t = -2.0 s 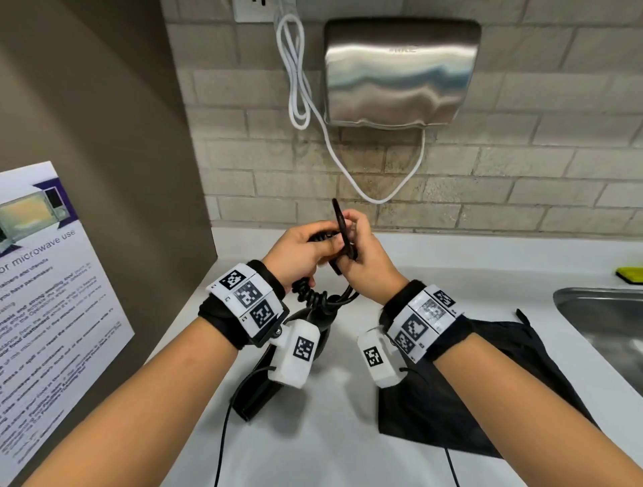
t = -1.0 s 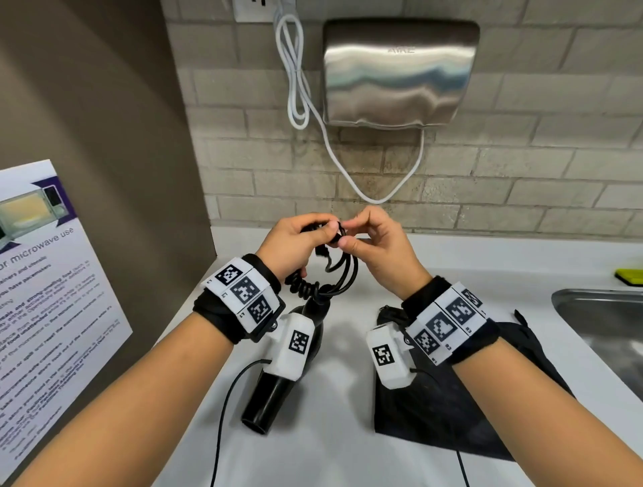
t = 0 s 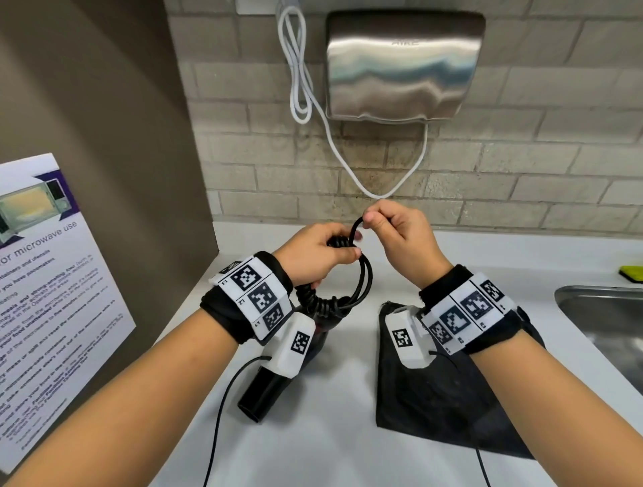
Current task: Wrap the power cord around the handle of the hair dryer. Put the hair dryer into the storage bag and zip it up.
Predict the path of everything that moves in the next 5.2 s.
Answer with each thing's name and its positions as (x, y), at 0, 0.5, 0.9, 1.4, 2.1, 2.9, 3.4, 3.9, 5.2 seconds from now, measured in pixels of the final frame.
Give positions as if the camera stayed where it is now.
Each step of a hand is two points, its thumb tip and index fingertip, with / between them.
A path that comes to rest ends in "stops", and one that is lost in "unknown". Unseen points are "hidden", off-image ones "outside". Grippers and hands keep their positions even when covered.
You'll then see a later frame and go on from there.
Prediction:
black hair dryer with power cord: (301, 345) (299, 343) (300, 342) (305, 339) (304, 345) (304, 342) (305, 344) (304, 342) (275, 311)
left hand: (358, 248)/(359, 234) (323, 215)/(328, 223) (328, 211)/(335, 216) (332, 223)/(343, 202) (350, 242)/(349, 235) (329, 210)/(335, 217) (349, 229)/(359, 225) (350, 234)/(351, 231) (363, 302)/(356, 308)
right hand: (365, 209)/(363, 224) (372, 273)/(374, 275) (339, 241)/(338, 229) (338, 252)/(335, 209) (375, 186)/(367, 195) (359, 239)/(352, 232) (334, 260)/(344, 216) (341, 268)/(337, 252) (365, 308)/(352, 281)

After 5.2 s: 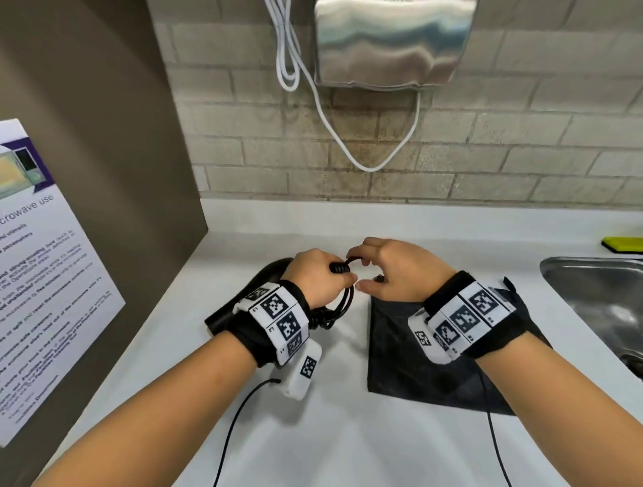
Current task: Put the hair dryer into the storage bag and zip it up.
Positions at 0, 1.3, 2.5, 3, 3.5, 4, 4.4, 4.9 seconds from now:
black hair dryer with power cord: (266, 284) (266, 275) stops
black zippered storage bag: (454, 343) (454, 343) (472, 344) (459, 356) (464, 359) (413, 303) (396, 289) (342, 265)
left hand: (355, 273)/(348, 279) (321, 381)/(312, 369) (384, 308)/(378, 306) (377, 309)/(388, 300) (389, 314)/(389, 319) (366, 267)/(375, 260) (324, 297)/(322, 253) (293, 279)/(265, 235)
right hand: (357, 278)/(343, 253) (338, 345)/(329, 338) (407, 321)/(411, 307) (413, 291)/(411, 289) (395, 293)/(387, 290) (436, 299)/(448, 282) (439, 278)/(433, 282) (399, 271)/(388, 247)

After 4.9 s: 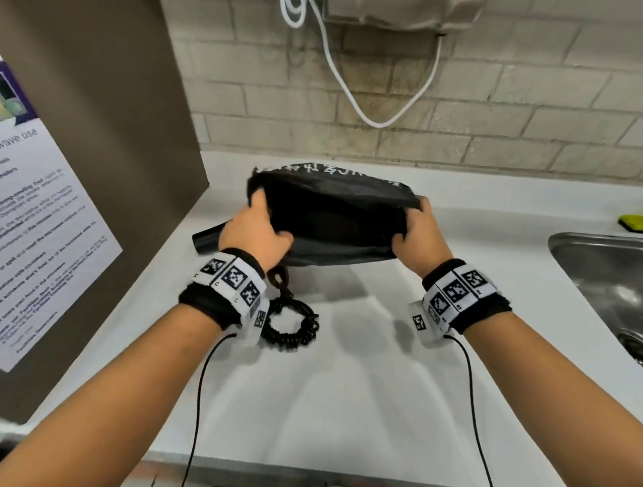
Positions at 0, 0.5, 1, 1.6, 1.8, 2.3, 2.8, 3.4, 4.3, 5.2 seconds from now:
black hair dryer with power cord: (216, 238) hidden hidden hidden hidden (271, 206) (333, 157) (372, 114) (326, 208) (308, 209)
black zippered storage bag: (334, 216) (211, 241) (213, 231) (199, 222) (177, 212) (198, 228) (239, 231) (315, 280) (320, 303) (307, 275)
left hand: (289, 235)/(262, 188) (180, 258)/(152, 223) (185, 245)/(153, 216) (173, 238)/(139, 205) (156, 225)/(103, 201) (170, 232)/(131, 202) (194, 236)/(164, 213) (277, 256)/(272, 244) (260, 276)/(274, 263) (273, 179)/(276, 187)
right hand: (400, 234)/(391, 209) (293, 319)/(265, 270) (277, 313)/(288, 292) (260, 299)/(272, 280) (264, 295)/(269, 267) (302, 271)/(304, 264) (365, 242)/(369, 238) (373, 222)/(384, 224) (362, 289)/(368, 290) (375, 299)/(360, 294)

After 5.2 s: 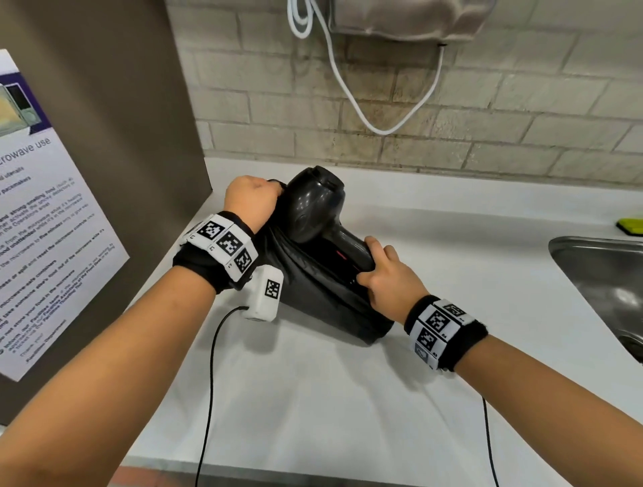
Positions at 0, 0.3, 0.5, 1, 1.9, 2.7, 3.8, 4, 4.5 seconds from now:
black hair dryer with power cord: (316, 216) (313, 229) (317, 232) (332, 229) (327, 234) hidden hidden hidden hidden
black zippered storage bag: (316, 281) (327, 279) (327, 278) (334, 274) (347, 259) (367, 253) (345, 262) (353, 268) (351, 271)
left hand: (280, 187)/(283, 195) (323, 202)/(307, 201) (312, 203)/(308, 181) (323, 244)/(332, 157) (311, 231)/(308, 180) (302, 201)/(308, 211) (308, 203)/(305, 183) (324, 218)/(330, 208) (332, 217)/(330, 211)
right hand: (381, 304)/(366, 299) (379, 301)/(351, 268) (362, 277)/(356, 238) (364, 279)/(363, 239) (430, 235)/(417, 241) (470, 196)/(456, 202) (367, 211)/(359, 197) (364, 214)/(350, 203) (337, 221)/(341, 223)

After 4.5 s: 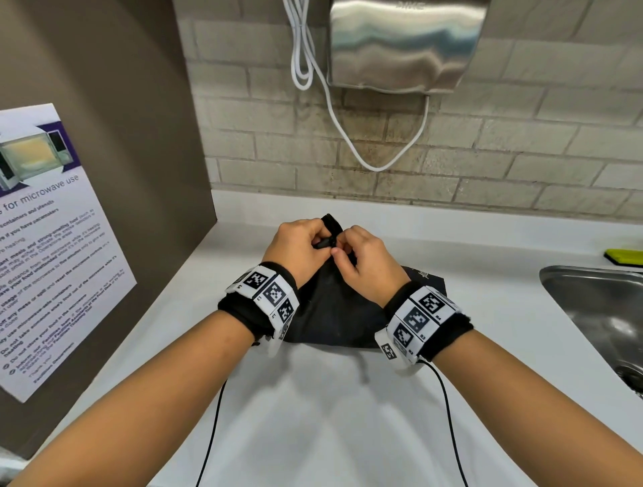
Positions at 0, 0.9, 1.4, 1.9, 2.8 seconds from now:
black zippered storage bag: (347, 296) (351, 285) (350, 281) (313, 254) (307, 248)
left hand: (329, 246)/(327, 240) (283, 226)/(286, 230) (302, 269)/(308, 241) (247, 232)/(264, 204) (263, 223)/(262, 199)
right hand: (334, 249)/(337, 251) (466, 248)/(470, 265) (447, 246)/(444, 244) (400, 230)/(385, 228) (356, 232)/(358, 215)

